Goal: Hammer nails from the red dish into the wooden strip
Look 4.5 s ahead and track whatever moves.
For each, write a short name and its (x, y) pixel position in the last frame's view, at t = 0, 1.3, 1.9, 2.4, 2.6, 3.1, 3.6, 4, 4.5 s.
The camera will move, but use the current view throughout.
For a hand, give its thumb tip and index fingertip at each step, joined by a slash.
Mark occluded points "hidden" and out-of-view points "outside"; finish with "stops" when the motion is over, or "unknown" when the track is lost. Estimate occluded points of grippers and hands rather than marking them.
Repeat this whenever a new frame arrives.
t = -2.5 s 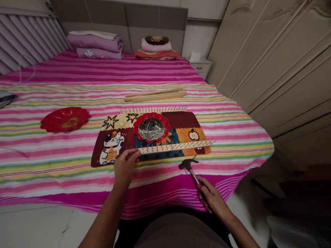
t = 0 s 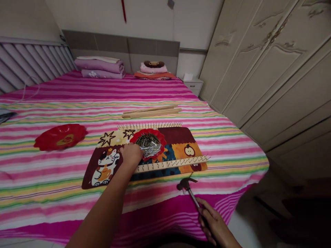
claw hammer with black grip: (197, 205) (197, 204) (195, 207) (156, 180) (148, 183) (191, 204) (196, 205) stops
small steel nail: hidden hidden hidden hidden hidden hidden hidden (140, 147) (126, 153)
left hand: (143, 150)/(139, 152) (133, 170)/(132, 170) (133, 171)/(133, 171) (133, 173)/(135, 172) (132, 173)/(134, 172) (130, 171)/(131, 169) (140, 152)/(143, 153) (138, 150)/(139, 152) (125, 149)/(123, 147)
right hand: (199, 205)/(194, 198) (198, 206)/(195, 199) (196, 210)/(192, 200) (160, 188)/(152, 176) (153, 188)/(144, 177) (194, 208)/(188, 199) (199, 208)/(195, 201) stops

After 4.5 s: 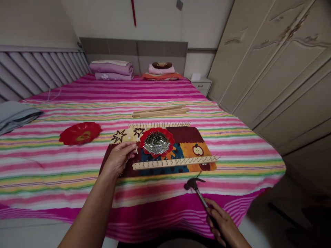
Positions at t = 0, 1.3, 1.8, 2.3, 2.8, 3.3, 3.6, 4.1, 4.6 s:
claw hammer with black grip: (204, 203) (205, 205) (200, 204) (155, 175) (179, 195) (201, 202) stops
small steel nail: (137, 149) (137, 166) (139, 166) (139, 166) (139, 166) hidden hidden hidden hidden
small steel nail: hidden hidden hidden hidden hidden hidden hidden (133, 154) (132, 167)
left hand: (137, 145)/(135, 143) (136, 165)/(136, 165) (138, 167)/(140, 167) (138, 168)/(141, 168) (138, 169)/(139, 167) (144, 146)/(146, 147) (145, 147)/(147, 149) (133, 156)/(132, 158) (129, 168)/(130, 171)
right hand: (206, 205)/(202, 198) (207, 207)/(203, 200) (202, 207)/(197, 197) (158, 181)/(150, 169) (183, 200)/(175, 190) (206, 206)/(200, 199) stops

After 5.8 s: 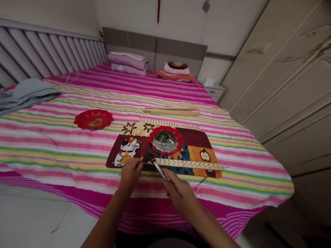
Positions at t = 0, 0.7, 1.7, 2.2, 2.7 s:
claw hammer with black grip: (163, 176) (158, 170) (192, 214) (187, 207) (239, 174)
left hand: (141, 162)/(142, 163) (141, 162)/(141, 164) (139, 180)/(140, 172) (139, 186)/(140, 180) (139, 185)/(140, 179)
right hand: (166, 181)/(160, 171) (159, 175)/(151, 162) (200, 226)/(193, 218) (193, 214)/(189, 210) (240, 182)/(237, 177)

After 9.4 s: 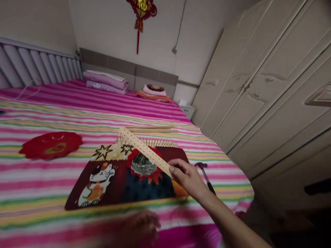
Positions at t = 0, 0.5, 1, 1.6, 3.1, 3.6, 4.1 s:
wooden strip with empty holes: (151, 154) (146, 222) (147, 237) (145, 239) (143, 190) (143, 188) (140, 190)
left hand: (154, 225)/(160, 225) (151, 222)/(150, 199) (124, 226)/(126, 207) (103, 227)/(101, 227) (101, 199)/(100, 204) (99, 199)/(97, 194) (96, 221)/(95, 217)
right hand: (171, 167)/(167, 166) (178, 235)/(168, 231) outside/(209, 242) (219, 246)/(212, 238) unknown

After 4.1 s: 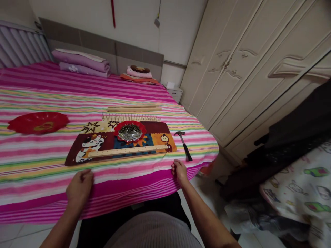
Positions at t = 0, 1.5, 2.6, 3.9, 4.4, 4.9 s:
left hand: (93, 172)/(92, 171) (107, 181)/(108, 175) (117, 207)/(125, 194) (132, 186)/(131, 187) (128, 172)/(133, 170) (130, 172)/(134, 171)
right hand: (174, 159)/(173, 158) (160, 165)/(160, 161) (163, 200)/(158, 185) (165, 202)/(161, 206) (171, 161)/(169, 163) (182, 148)/(183, 146)

